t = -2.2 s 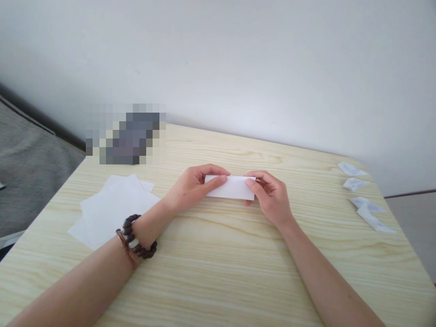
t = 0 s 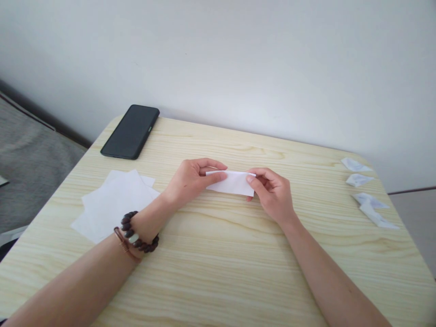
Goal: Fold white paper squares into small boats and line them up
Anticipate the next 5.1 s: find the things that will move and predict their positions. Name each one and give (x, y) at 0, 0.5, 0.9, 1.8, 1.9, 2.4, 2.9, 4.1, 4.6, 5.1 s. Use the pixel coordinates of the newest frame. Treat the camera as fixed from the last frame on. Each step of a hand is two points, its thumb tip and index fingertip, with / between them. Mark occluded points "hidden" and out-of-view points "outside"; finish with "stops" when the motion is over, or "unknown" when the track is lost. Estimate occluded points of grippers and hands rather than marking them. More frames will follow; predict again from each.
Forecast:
folded white paper: (231, 183) (229, 182) (234, 195) (228, 188) (227, 186) (229, 179) (233, 189) (232, 188) (236, 178) (232, 185)
left hand: (229, 175)/(226, 170) (227, 172)/(225, 172) (231, 182)/(233, 182) (224, 174)/(225, 175) (222, 172)/(223, 172) (221, 168)/(221, 167) (230, 180)/(230, 184) (227, 178)/(227, 182) (221, 168)/(224, 169) (226, 184)/(234, 176)
right hand: (247, 178)/(244, 177) (248, 178)/(245, 178) (237, 187)/(237, 187) (240, 185)/(241, 189) (242, 183)/(243, 188) (246, 177)/(241, 174) (244, 183)/(241, 191) (246, 181)/(243, 190) (259, 171)/(252, 179) (240, 179)/(238, 179)

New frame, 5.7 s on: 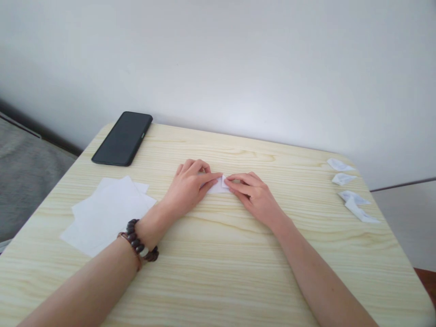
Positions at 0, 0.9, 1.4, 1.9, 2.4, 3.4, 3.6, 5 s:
folded white paper: (219, 185) (220, 186) (223, 186) (224, 185) (221, 183) (223, 191) (222, 193) (225, 173)
left hand: (216, 181)/(222, 176) (215, 181)/(223, 176) (222, 184)/(220, 178) (223, 184)/(226, 178) (221, 184)/(222, 171) (219, 179)/(218, 190) (217, 180)/(229, 176) (223, 189)/(223, 168)
right hand: (232, 189)/(222, 184) (233, 188)/(221, 185) (242, 189)/(228, 189) (241, 188)/(227, 184) (245, 186)/(237, 194) (245, 180)/(246, 191) (244, 181)/(246, 193) (231, 189)/(227, 186)

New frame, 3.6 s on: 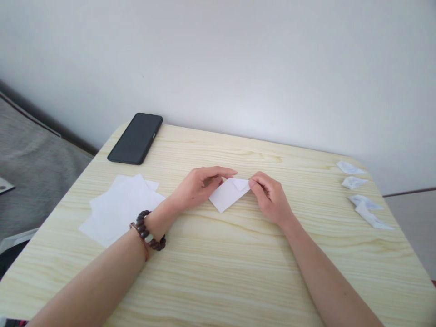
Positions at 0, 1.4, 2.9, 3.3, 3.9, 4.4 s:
folded white paper: (229, 193) (232, 172) stops
left hand: (224, 179)/(236, 175) (230, 188)/(230, 168) (230, 191)/(242, 182) (229, 192)/(239, 179) (228, 188)/(234, 180) (227, 190)/(240, 184)
right hand: (250, 181)/(252, 193) (238, 188)/(234, 185) (248, 179)/(249, 179) (246, 183)/(246, 184) (243, 181)/(245, 185) (246, 177)/(249, 184)

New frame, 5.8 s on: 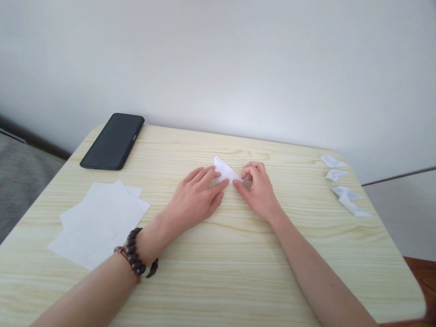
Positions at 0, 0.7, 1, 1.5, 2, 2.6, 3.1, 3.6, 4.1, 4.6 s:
folded white paper: (224, 171) (225, 172) (225, 177) (223, 181) (224, 185) (225, 189) (224, 192) (224, 197) (223, 196) (223, 191)
left hand: (222, 192)/(229, 183) (222, 192)/(229, 184) (220, 188)/(224, 184) (219, 186)/(217, 172) (217, 184)/(220, 174) (219, 186)/(226, 180) (217, 185)/(221, 183) (222, 193)/(216, 194) (220, 188)/(216, 189) (216, 185)/(216, 186)
right hand: (236, 181)/(242, 180) (243, 182)/(243, 177) (232, 183)/(233, 172) (231, 185)/(230, 176) (233, 186)/(231, 180) (236, 184)/(231, 184) (235, 186)/(232, 188) (231, 190)/(229, 192) (228, 192)/(228, 193) (236, 187)/(229, 187)

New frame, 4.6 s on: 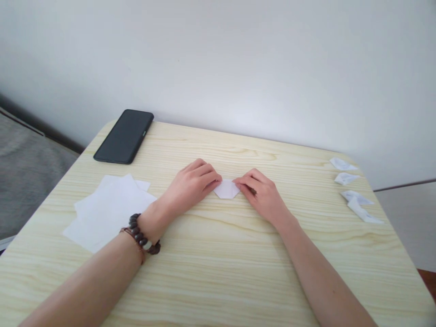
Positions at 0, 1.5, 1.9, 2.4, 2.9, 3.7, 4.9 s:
left hand: (220, 182)/(220, 183) (214, 190)/(219, 186) (213, 192)/(223, 188) (212, 196)/(221, 192) (206, 193)/(213, 191) (211, 198)/(219, 190) (216, 169)/(218, 166)
right hand: (240, 185)/(233, 184) (240, 191)/(232, 190) (240, 194)/(231, 190) (241, 198)/(235, 193) (250, 195)/(243, 195) (246, 196)/(234, 196) (239, 183)/(235, 184)

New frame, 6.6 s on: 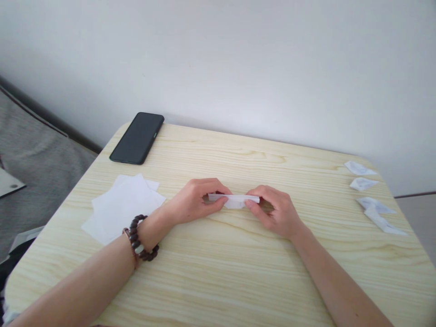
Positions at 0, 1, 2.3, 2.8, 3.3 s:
folded white paper: (234, 201) (236, 200) (235, 197) (235, 187) (235, 185)
left hand: (224, 199)/(229, 199) (227, 202)/(230, 198) (224, 197)/(229, 199) (224, 190)/(230, 189) (224, 189)/(225, 188)
right hand: (248, 203)/(247, 202) (249, 201)/(248, 201) (251, 202)/(244, 198) (251, 195)/(242, 189) (248, 191)/(247, 192)

